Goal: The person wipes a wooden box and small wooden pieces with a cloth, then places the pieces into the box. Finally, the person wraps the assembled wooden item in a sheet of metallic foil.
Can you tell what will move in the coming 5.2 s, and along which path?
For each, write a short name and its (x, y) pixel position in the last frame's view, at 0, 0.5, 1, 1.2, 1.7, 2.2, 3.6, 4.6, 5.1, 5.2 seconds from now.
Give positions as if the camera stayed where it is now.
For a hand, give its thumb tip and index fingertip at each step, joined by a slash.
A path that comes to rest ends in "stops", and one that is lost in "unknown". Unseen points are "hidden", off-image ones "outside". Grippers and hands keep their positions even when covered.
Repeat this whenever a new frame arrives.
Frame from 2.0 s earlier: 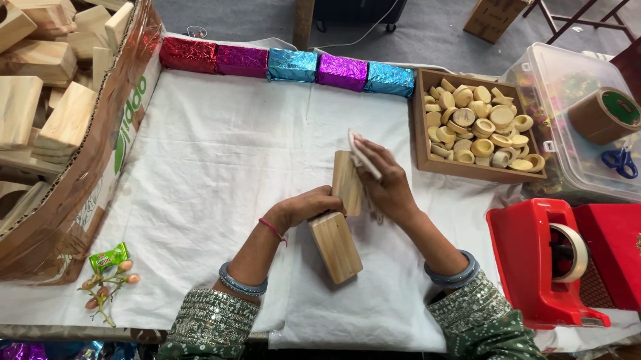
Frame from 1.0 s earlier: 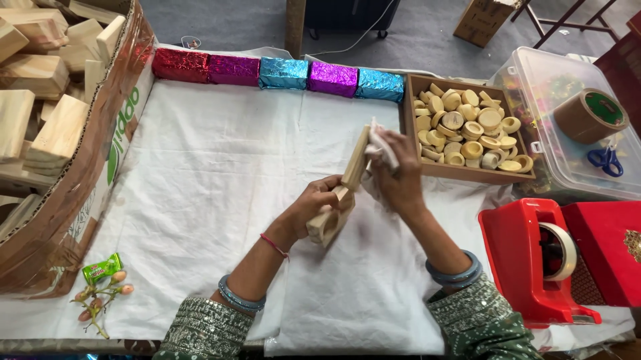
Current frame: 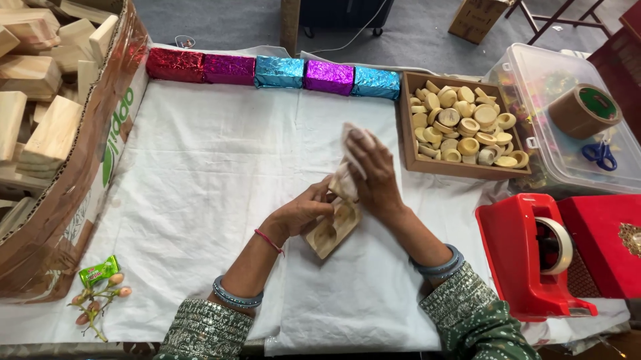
wooden box with swivel lid: (338, 213) (338, 215) (332, 215) (336, 216) (338, 216) (333, 199) (326, 208) (299, 160) (305, 166) (306, 167)
off-white wiping cloth: (351, 158) (365, 162) (363, 170) (379, 160) (360, 168) (369, 159) (342, 166) (360, 198) (379, 201) (379, 208)
left hand: (334, 214)/(351, 179) (331, 214)/(352, 181) (336, 202)/(345, 176) (342, 204)/(346, 171) (345, 202)/(353, 181) (326, 187)/(335, 166) (332, 181)/(330, 159) (313, 163)/(321, 149) (324, 167)/(322, 149) (326, 170)/(328, 167)
right hand: (352, 162)/(349, 140) (370, 149)/(370, 159) (361, 158)/(368, 157) (378, 149)/(383, 149) (352, 166)/(354, 158) (362, 161)/(372, 139) (345, 181)/(333, 158) (327, 204)/(314, 177) (324, 203)/(320, 190) (323, 207)/(317, 192)

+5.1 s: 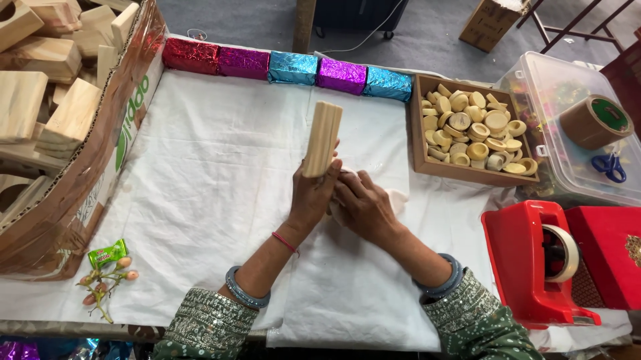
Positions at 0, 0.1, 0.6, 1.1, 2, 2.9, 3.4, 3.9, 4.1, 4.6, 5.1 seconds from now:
wooden box with swivel lid: (319, 160) (320, 161) (314, 158) (298, 152) (299, 156) (283, 159) (326, 163) (337, 168) (333, 165) (338, 160) (316, 161)
off-white wiping cloth: (391, 200) (390, 206) (331, 248) (325, 238) (350, 253) (325, 243) (363, 212) (357, 201) (345, 206) (348, 207) (350, 211)
left hand: (339, 161)/(337, 144) (341, 165)/(342, 162) (329, 161)/(329, 145) (302, 146)/(297, 122) (288, 142)/(302, 141) (256, 142)/(275, 131) (335, 167)/(332, 145) (346, 175)/(339, 161) (342, 169)/(337, 156) (340, 165)/(351, 157) (314, 154)/(316, 155)
right hand: (335, 198)/(333, 185) (334, 202)/(330, 186) (338, 204)/(328, 183) (325, 217)/(320, 176) (331, 216)/(336, 195) (313, 223)/(324, 176) (389, 160)/(377, 147) (372, 168)/(379, 140) (357, 188)/(354, 154) (347, 182)/(344, 163) (367, 182)/(355, 165)

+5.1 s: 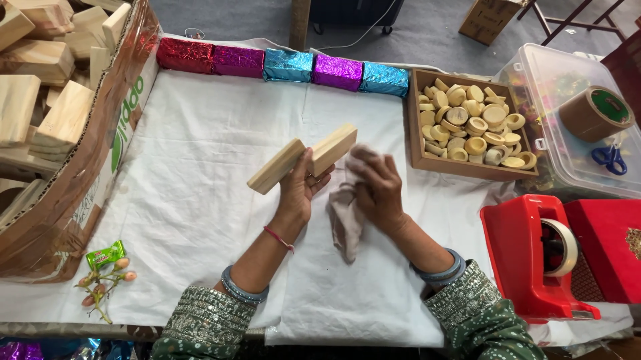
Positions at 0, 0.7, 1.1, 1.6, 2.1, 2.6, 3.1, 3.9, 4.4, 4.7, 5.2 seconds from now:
wooden box with swivel lid: (312, 158) (312, 158) (325, 176) (313, 144) (325, 154) (345, 163) (328, 155) (346, 158) (331, 156) (336, 158) (321, 148)
off-white wiping cloth: (347, 208) (342, 210) (354, 206) (322, 193) (343, 203) (343, 217) (341, 219) (340, 218) (333, 228) (329, 230) (324, 230)
left hand: (309, 152)/(312, 153) (317, 158)/(307, 143) (337, 177)/(318, 134) (300, 144)/(321, 142) (317, 151)/(337, 160) (331, 163)/(336, 136) (318, 153)/(337, 161) (330, 163)/(332, 136) (318, 152)/(342, 160) (323, 154)/(339, 150) (306, 148)/(315, 131)
right hand: (363, 178)/(351, 161) (346, 176)/(339, 158) (380, 161)/(371, 149) (332, 211)/(317, 195) (340, 195)/(328, 172) (351, 181)/(338, 166) (336, 195)/(327, 176) (354, 168)/(343, 164) (342, 184)/(338, 177) (341, 194)/(334, 177) (330, 199)/(320, 179)

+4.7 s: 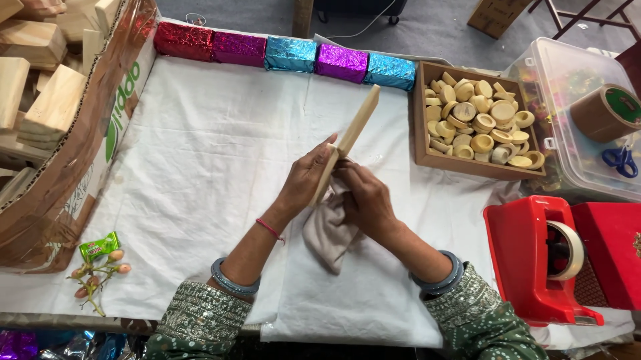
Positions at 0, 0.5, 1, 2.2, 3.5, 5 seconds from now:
wooden box with swivel lid: (340, 152) (324, 142) (323, 140) (317, 144) stops
left hand: (326, 148)/(342, 145) (309, 142)/(319, 124) (308, 137)/(327, 144) (303, 138)/(332, 142) (304, 138)/(329, 141) (301, 142)/(322, 130)
right hand: (344, 189)/(337, 172) (333, 194)/(322, 173) (327, 206)/(313, 187) (332, 189)/(331, 161) (347, 181)/(341, 152) (331, 206)/(316, 189)

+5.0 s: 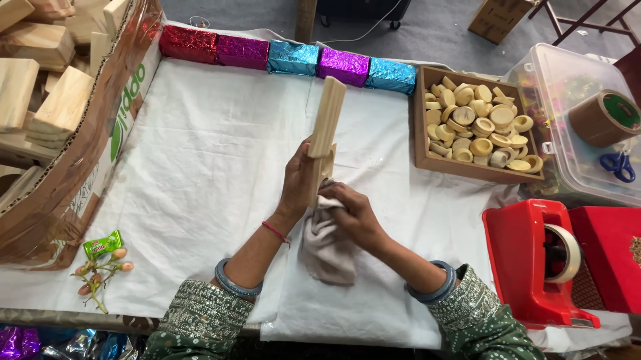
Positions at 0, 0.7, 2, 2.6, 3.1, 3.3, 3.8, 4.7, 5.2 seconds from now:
wooden box with swivel lid: (322, 150) (337, 169) (329, 171) (337, 175) (323, 174) (320, 173) (303, 166) (316, 171) (307, 167)
off-white wiping cloth: (329, 240) (378, 197) (363, 208) (376, 164) (344, 141) (334, 152) (413, 177) stops
left hand: (306, 147)/(326, 136) (329, 153)/(351, 168) (308, 144)/(334, 157) (312, 148)/(346, 161) (300, 138)/(318, 137) (297, 134)/(317, 137) (275, 136)/(282, 137) (299, 166)/(276, 136) (317, 196)/(305, 151)
right hand: (334, 210)/(319, 193) (378, 154)/(368, 133) (370, 145)/(368, 157) (358, 116)/(354, 105) (336, 136)/(336, 138) (327, 158)/(338, 154) (330, 216)/(359, 169) (347, 194)/(350, 160) (364, 177)/(366, 153)

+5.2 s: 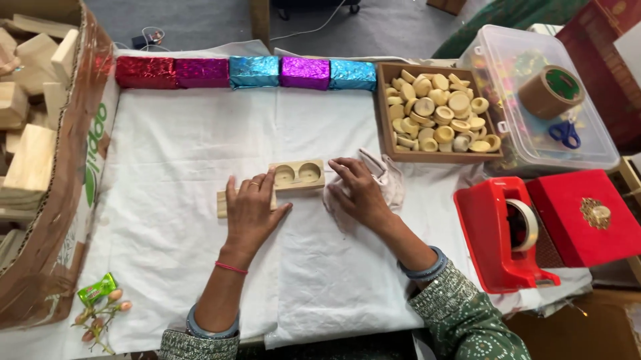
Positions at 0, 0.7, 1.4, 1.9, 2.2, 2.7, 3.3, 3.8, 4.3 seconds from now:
off-white wiping cloth: (376, 187) (376, 187) (376, 187) (376, 187) (376, 187) (348, 194) (352, 183) (340, 184) (346, 203)
small round wooden cup: hidden hidden (453, 101) (349, 166) (332, 182) (322, 175) (323, 177) (327, 180) (331, 182)
left hand: (290, 209)/(271, 168) (299, 191)/(282, 165) (346, 201)/(346, 185) (322, 181)/(335, 169) (323, 183)/(335, 171) (317, 181)/(323, 163) (315, 182)/(322, 161) (328, 190)/(331, 169) (330, 195)/(333, 171)
right hand: (332, 185)/(331, 162) (337, 181)/(337, 159) (448, 104)/(469, 94) (346, 168)/(351, 162) (330, 189)/(334, 182) (346, 179)/(352, 161) (362, 184)/(358, 155) (337, 194)/(330, 178) (339, 196)/(337, 190)

